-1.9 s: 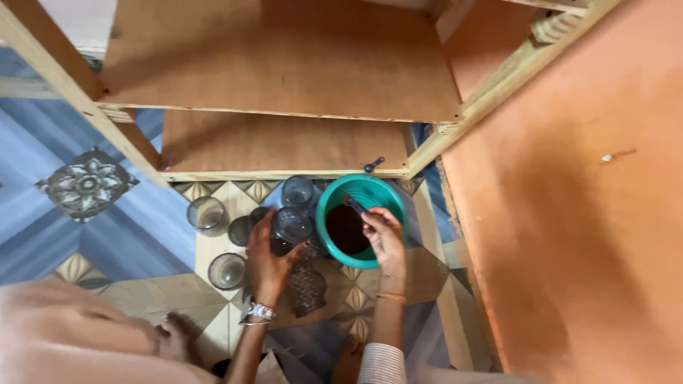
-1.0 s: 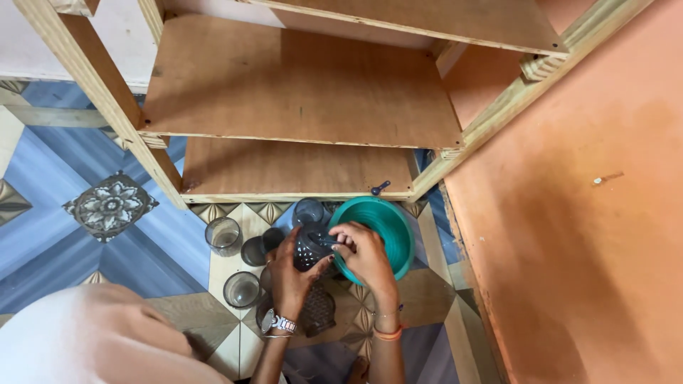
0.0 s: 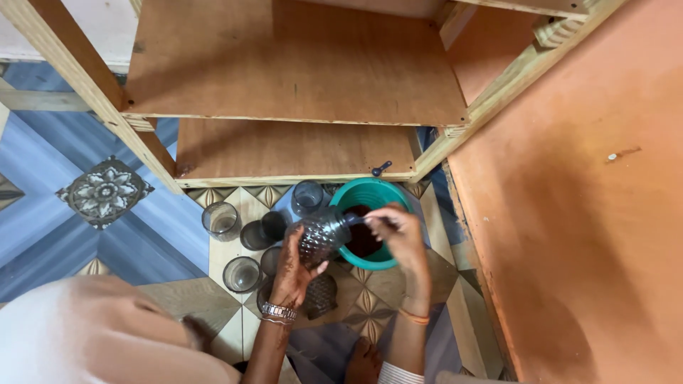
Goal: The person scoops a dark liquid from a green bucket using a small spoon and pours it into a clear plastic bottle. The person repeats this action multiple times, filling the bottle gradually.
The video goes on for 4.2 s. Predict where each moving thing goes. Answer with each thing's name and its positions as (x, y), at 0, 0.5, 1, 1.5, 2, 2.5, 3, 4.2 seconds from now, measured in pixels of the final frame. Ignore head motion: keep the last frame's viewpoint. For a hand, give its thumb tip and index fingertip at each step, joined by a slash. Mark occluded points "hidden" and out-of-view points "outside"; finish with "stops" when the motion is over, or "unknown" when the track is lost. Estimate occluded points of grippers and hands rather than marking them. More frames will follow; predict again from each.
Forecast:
small dark plastic spoon: (359, 220) (363, 224) (361, 222) (359, 220) (356, 217) (343, 234) (349, 237) (375, 228)
left hand: (289, 244)/(299, 226) (293, 242)/(300, 235) (295, 239)/(303, 237) (292, 241)/(295, 235) (288, 247)/(294, 235) (297, 238)/(306, 238) (297, 239)/(308, 241) (295, 240)/(300, 241)
right hand: (370, 222)/(367, 220) (370, 225)/(374, 224) (353, 237)/(354, 234) (356, 227)/(357, 232) (367, 221)/(366, 217) (346, 238)/(344, 235) (353, 240)/(351, 237) (383, 229)/(383, 229)

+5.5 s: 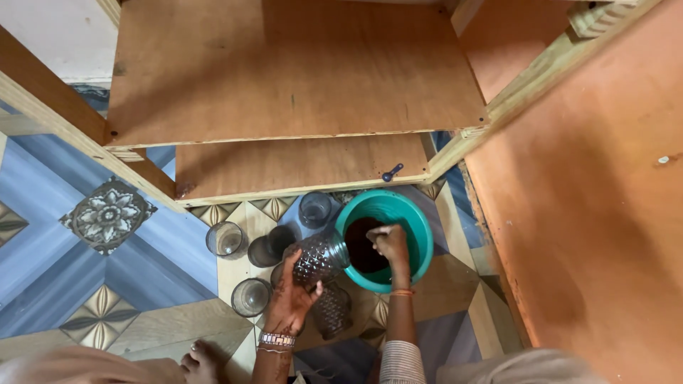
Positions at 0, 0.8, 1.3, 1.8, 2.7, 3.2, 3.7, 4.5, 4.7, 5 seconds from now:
textured smoky clear bottle: (319, 257) (322, 259) (310, 264) (317, 260) (317, 257) (319, 260) (319, 258) (310, 259) (287, 254) (292, 260)
small dark plastic spoon: hidden hidden (373, 229) (380, 238) (371, 247) (343, 260) (353, 260) (343, 255) (377, 232) (387, 232)
left hand: (291, 258)/(300, 252) (294, 261)/(301, 253) (283, 276)/(281, 246) (290, 267)/(292, 245) (295, 262)/(294, 245) (289, 262)/(297, 249) (286, 260)/(300, 249) (272, 262)/(290, 250) (258, 261)/(291, 247) (267, 261)/(305, 250)
right hand: (371, 234)/(369, 232) (375, 237)/(375, 239) (383, 231)/(380, 230) (388, 243)/(388, 238) (383, 252)/(378, 248) (354, 266)/(350, 260) (367, 266)/(365, 258) (355, 262)/(356, 251) (389, 247)/(389, 237) (397, 243)/(398, 236)

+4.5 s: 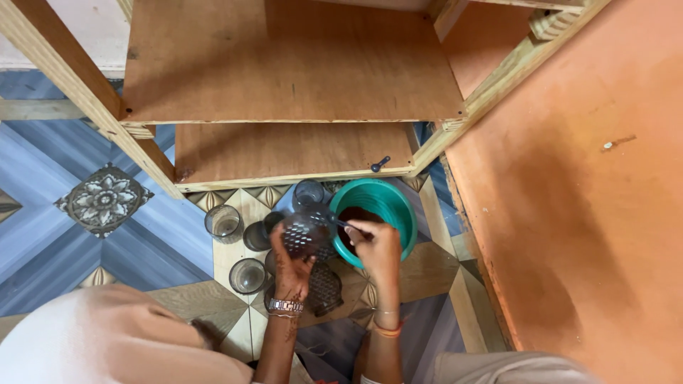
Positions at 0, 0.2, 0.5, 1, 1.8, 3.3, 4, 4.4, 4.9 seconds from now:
textured smoky clear bottle: (307, 231) (286, 227) (291, 232) (301, 231) (316, 235) (315, 238) (312, 235) stops
small dark plastic spoon: (339, 223) (370, 202) (378, 208) (358, 222) hidden hidden hidden (345, 228) (346, 227)
left hand: (273, 232)/(289, 225) (260, 232)/(289, 222) (268, 232)/(302, 225) (281, 233)/(313, 226) (294, 234)/(319, 233) (289, 235)/(313, 232) stops
right hand: (350, 228)/(351, 219) (381, 215)/(380, 207) (387, 217)/(387, 211) (363, 228)/(363, 222) (375, 229)/(381, 226) (358, 241)/(358, 243) (353, 233)/(356, 237) (350, 226)/(348, 225) (348, 229)/(350, 230)

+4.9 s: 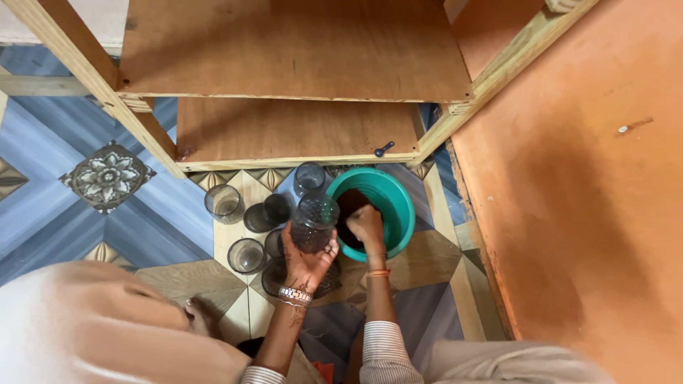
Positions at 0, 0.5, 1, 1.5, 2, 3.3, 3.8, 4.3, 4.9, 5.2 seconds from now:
small dark plastic spoon: (351, 216) (352, 216) (353, 215) (355, 194) (350, 189) (345, 215) (355, 205) (345, 207) (360, 207) (347, 213)
left hand: (289, 222)/(320, 222) (289, 223)/(319, 222) (287, 221)/(310, 219) (282, 218)/(296, 216) (285, 219)/(303, 216) (287, 220)/(318, 223) stops
right hand: (353, 218)/(355, 219) (350, 223)/(348, 225) (359, 217)/(355, 219) (365, 201)/(359, 198) (364, 200)/(362, 191) (348, 213)/(347, 214) (366, 210)/(365, 208) (362, 207)/(359, 201) (367, 206)/(369, 205) (350, 213)/(346, 211)

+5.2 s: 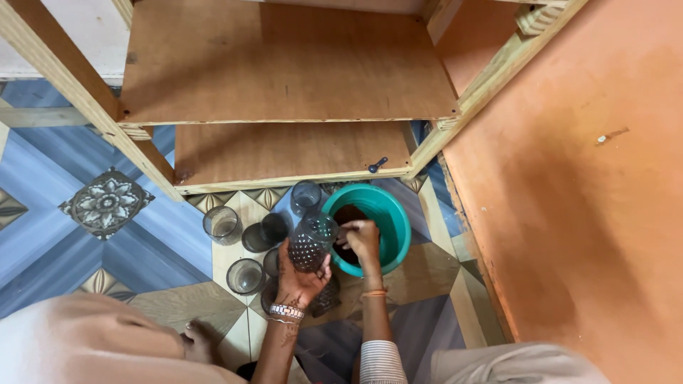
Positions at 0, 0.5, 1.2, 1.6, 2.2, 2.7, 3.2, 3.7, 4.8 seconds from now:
small dark plastic spoon: (341, 228) (345, 221) (341, 220) (353, 215) (343, 226) (346, 222) (343, 220) stops
left hand: (284, 239)/(311, 243) (276, 239)/(305, 243) (278, 245)/(284, 233) (278, 242)/(289, 237) (279, 238)/(298, 241) (275, 238)/(293, 240) (275, 239)/(295, 242) (272, 238)/(294, 242) (273, 242)/(289, 241)
right hand: (345, 229)/(341, 227) (357, 216)/(356, 218) (356, 213)/(352, 212) (369, 213)/(368, 214) (343, 222)/(344, 221) (353, 217)/(356, 217) (353, 214)/(357, 215) (342, 219)/(347, 220) (357, 209)/(357, 209)

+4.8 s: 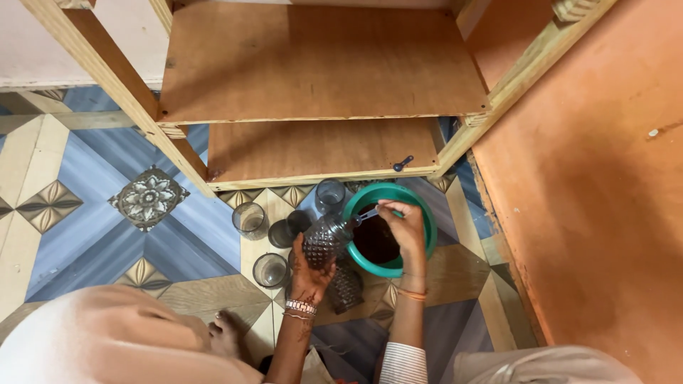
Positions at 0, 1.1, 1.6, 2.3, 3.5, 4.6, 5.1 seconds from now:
textured smoky clear bottle: (327, 239) (310, 237) (326, 236) (330, 238) (331, 238) (328, 234) (322, 232)
small dark plastic spoon: (365, 215) (371, 221) (370, 224) (365, 221) (368, 228) (359, 221) (384, 207)
left hand: (297, 238)/(312, 238) (288, 238)/(315, 238) (295, 241)/(302, 232) (300, 241)/(306, 232) (298, 239)/(312, 231) (298, 242)/(301, 228) (292, 244)/(295, 230)
right hand: (381, 207)/(381, 207) (367, 219)/(373, 219) (381, 216)/(384, 215) (379, 211)/(378, 210) (375, 223)/(379, 220) (372, 215)/(371, 210) (392, 205)/(397, 202)

